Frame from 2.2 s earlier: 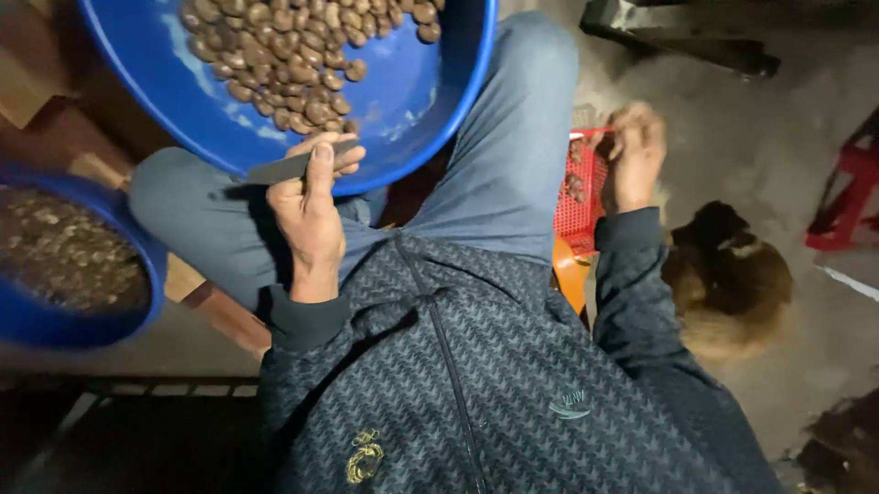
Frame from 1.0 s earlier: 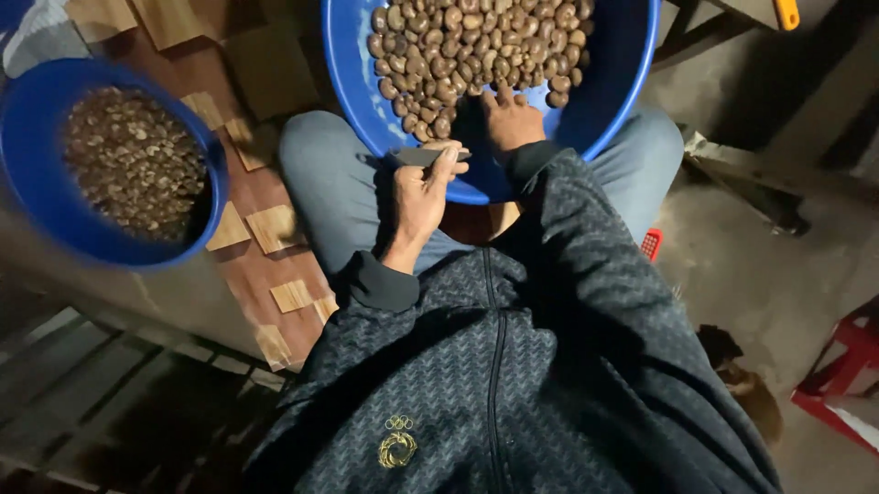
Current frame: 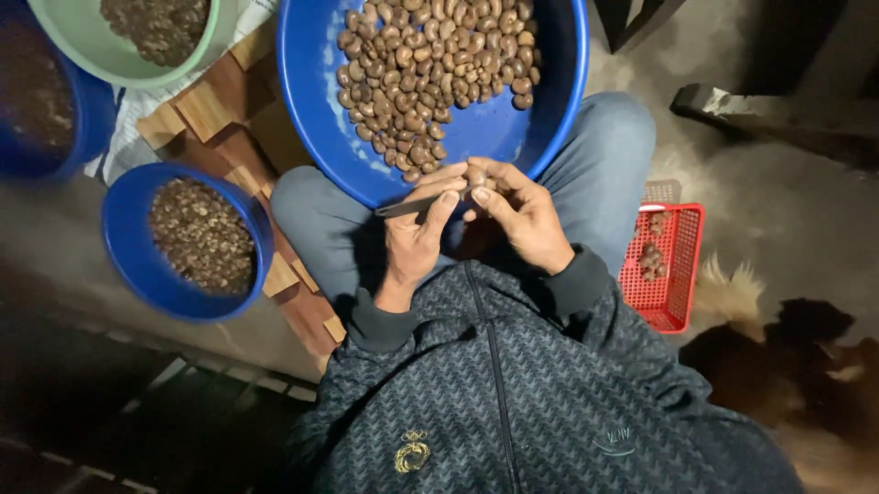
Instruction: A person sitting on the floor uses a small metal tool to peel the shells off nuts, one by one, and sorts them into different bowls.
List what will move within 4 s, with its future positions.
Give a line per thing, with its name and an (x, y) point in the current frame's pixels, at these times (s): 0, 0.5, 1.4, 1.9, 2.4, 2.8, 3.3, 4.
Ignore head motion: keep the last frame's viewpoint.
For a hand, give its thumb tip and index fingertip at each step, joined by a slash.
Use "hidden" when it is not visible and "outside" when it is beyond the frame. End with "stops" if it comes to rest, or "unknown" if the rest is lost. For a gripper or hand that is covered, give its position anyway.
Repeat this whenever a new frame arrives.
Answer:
left hand: (453, 192)/(462, 186) (458, 192)/(462, 184) (445, 190)/(453, 181) (442, 195)/(450, 185) (442, 195)/(449, 184) (434, 191)/(443, 181) (442, 193)/(451, 187) (458, 205)/(464, 198)
right hand: (476, 191)/(468, 162) (466, 197)/(462, 166) (483, 181)/(463, 175) (485, 180)/(462, 176) (486, 179)/(467, 181) (476, 187)/(465, 172) (462, 201)/(458, 181) (468, 203)/(462, 185)

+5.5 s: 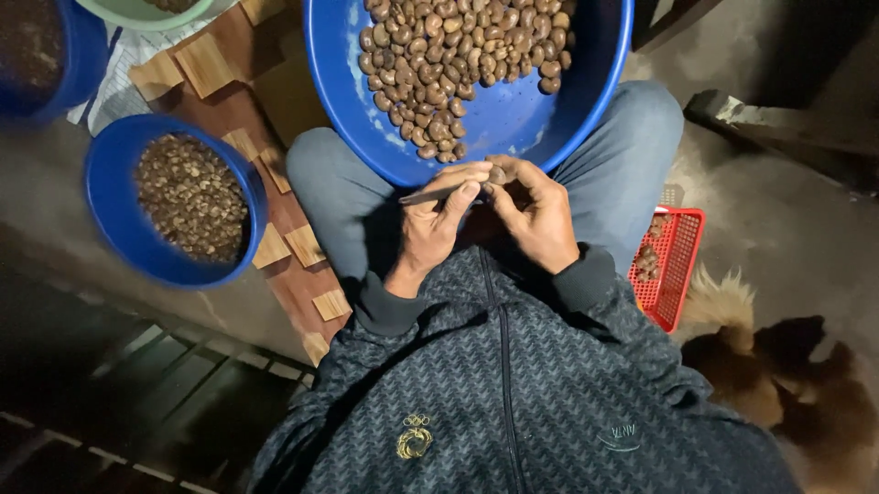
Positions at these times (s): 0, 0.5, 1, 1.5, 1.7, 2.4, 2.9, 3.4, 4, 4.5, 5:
small metal peeling tool: (439, 192) (431, 191) (429, 191) (426, 187) (430, 188) (438, 191) (409, 178) (423, 175) (383, 171) (385, 176) (400, 193)
brown nut: (496, 176) (493, 172) (493, 175) (492, 176) (494, 176) (496, 176) (710, 153) hidden hidden hidden hidden
left hand: (477, 182)/(489, 176) (469, 179)/(480, 173) (464, 179)/(480, 174) (458, 176)/(472, 170) (462, 180)/(473, 173) (474, 182)/(485, 175) (436, 174)/(452, 166) (443, 176)/(452, 162) (419, 164)/(425, 149) (423, 168)/(432, 152) (441, 179)/(453, 169)
right hand: (488, 190)/(491, 178) (500, 176)/(489, 157) (492, 185)/(493, 157) (487, 193)/(491, 158) (484, 192)/(489, 160) (492, 188)/(491, 161) (705, 167)/(718, 146) (645, 255)/(655, 256) (477, 147)/(472, 129) (478, 152)/(480, 141) (472, 189)/(478, 160)

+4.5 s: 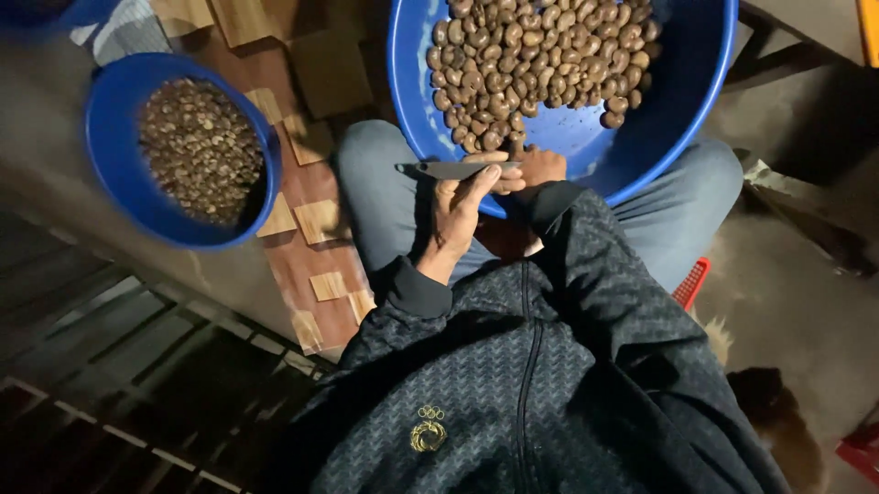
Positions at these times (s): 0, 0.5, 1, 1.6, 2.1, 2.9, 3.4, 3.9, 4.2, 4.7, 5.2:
small metal peeling tool: (456, 169) (481, 190) (539, 216) (531, 211) (526, 211) (516, 206) (520, 208) (513, 203) (520, 206) (513, 209) (506, 204)
brown nut: hidden (558, 189) (592, 203) (582, 201) (576, 197) (570, 197) (578, 198) (574, 198) stops
left hand: (497, 170)/(507, 156) (524, 184)/(538, 178) (581, 216)/(593, 211) (577, 205)/(590, 198) (573, 206)/(581, 199) (562, 203)/(571, 193) (562, 204)/(573, 198) (555, 204)/(566, 199) (554, 207)/(569, 201) (558, 206)/(568, 201) (546, 201)/(559, 194)
right hand: (522, 164)/(525, 154) (541, 200)/(553, 174) (570, 216)/(584, 195) (578, 214)/(587, 189) (582, 206)/(584, 183) (578, 206)/(584, 186) (580, 208)/(584, 182) (578, 207)/(578, 192) (582, 203)/(574, 194) (572, 206)/(578, 186) (575, 209)/(577, 182)

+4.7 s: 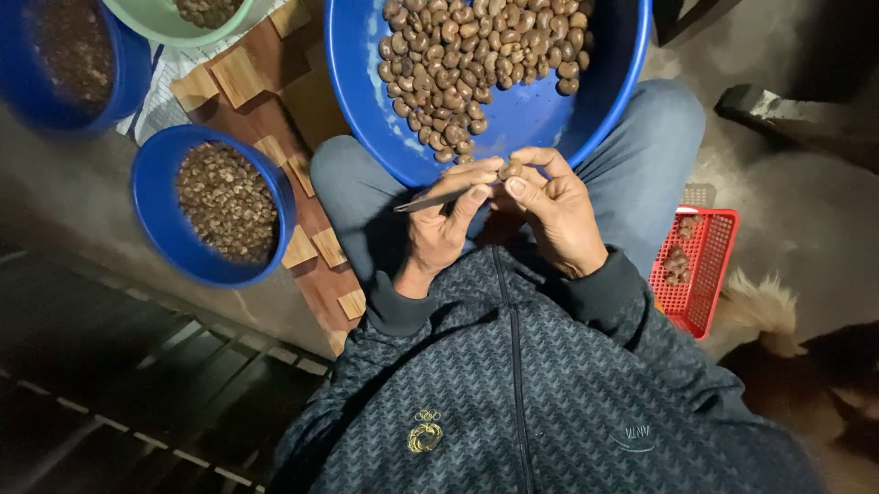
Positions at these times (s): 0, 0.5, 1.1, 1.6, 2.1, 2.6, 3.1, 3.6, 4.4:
right hand: (512, 180)/(518, 159) (513, 183)/(513, 155) (519, 181)/(508, 154) (508, 183)/(501, 152) (513, 176)/(506, 154) (504, 186)/(505, 155) (513, 181)/(511, 167) (514, 185)/(504, 163) (510, 179)/(498, 154)

